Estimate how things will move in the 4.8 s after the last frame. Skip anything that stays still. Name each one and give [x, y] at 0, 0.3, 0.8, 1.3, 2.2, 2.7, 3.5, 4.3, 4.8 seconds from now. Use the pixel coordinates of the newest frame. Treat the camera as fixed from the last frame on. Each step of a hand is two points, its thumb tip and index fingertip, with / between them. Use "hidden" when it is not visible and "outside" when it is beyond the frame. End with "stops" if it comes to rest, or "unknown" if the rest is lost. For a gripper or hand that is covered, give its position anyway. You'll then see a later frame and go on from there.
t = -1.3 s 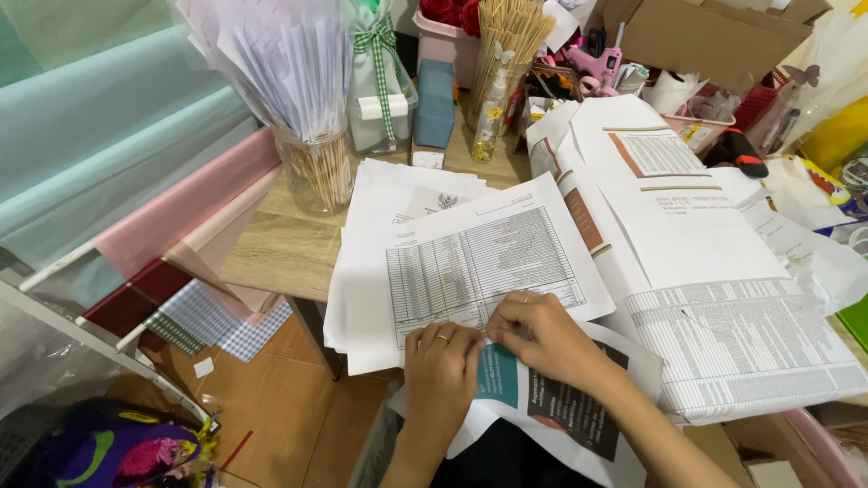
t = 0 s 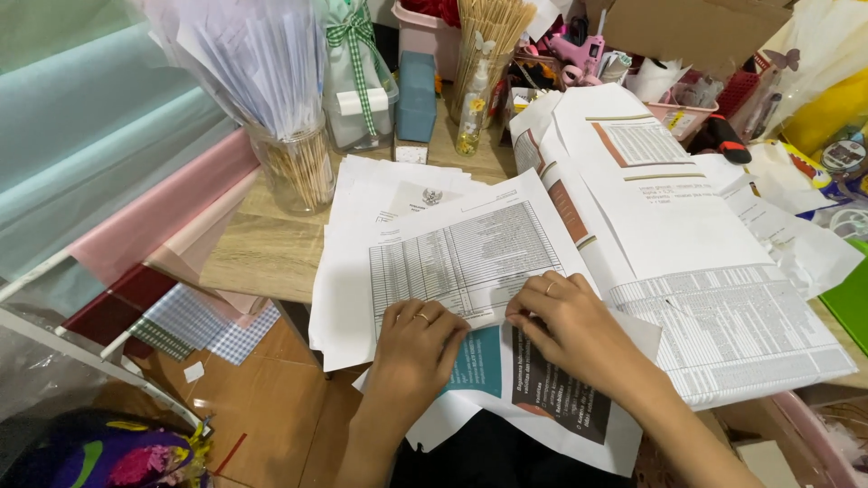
printed sheet with teal and black slides: [513, 380] [511, 372] [509, 401] [493, 374] [477, 355] [474, 380] [484, 379] [474, 368] [476, 369]
sheet with a table on one side and teal and blue slides on the other: [461, 264] [461, 264] [461, 264] [461, 264] [461, 264] [444, 276] [459, 261] stops
left hand: [464, 330]/[464, 333] [493, 328]/[492, 322] [501, 336]/[505, 336] [540, 341]/[542, 353] [520, 348]/[512, 368] [524, 363]/[512, 383] [478, 344]/[465, 371] [472, 351]/[465, 374] [476, 343]/[470, 368]
right hand: [512, 320]/[515, 320] [515, 324]/[510, 331] [518, 317]/[517, 326] [503, 320]/[501, 325] [516, 332]/[519, 338] [512, 267]/[519, 266] [830, 248]/[827, 247] unknown

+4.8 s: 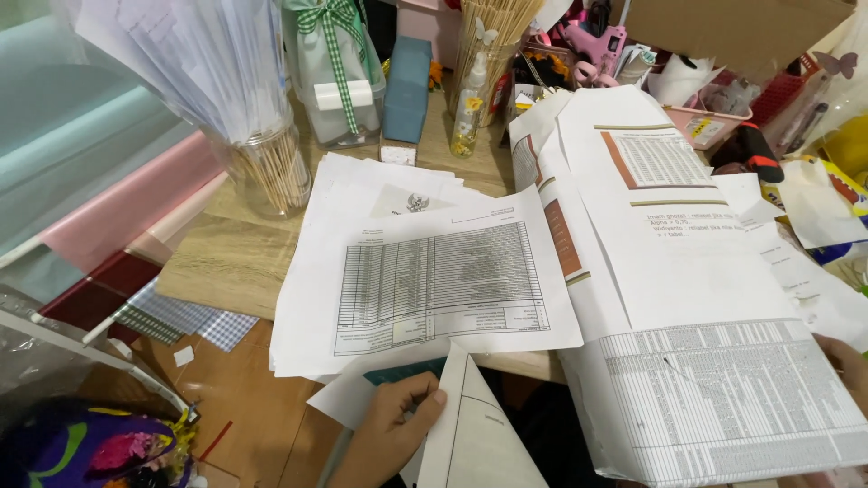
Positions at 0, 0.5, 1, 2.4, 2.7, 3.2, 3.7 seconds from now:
printed sheet with teal and black slides: [448, 413] [452, 436] [433, 460] [414, 276] [388, 290] stops
sheet with a table on one side and teal and blue slides on the other: [437, 287] [437, 287] [431, 291] [739, 123] [782, 145] [745, 154] [675, 194]
left hand: [445, 390]/[437, 419] [450, 401]/[425, 431] [381, 463]/[341, 484] [332, 278]/[298, 284] [314, 273]/[296, 263] [568, 243]/[559, 235] [528, 277]/[533, 277]

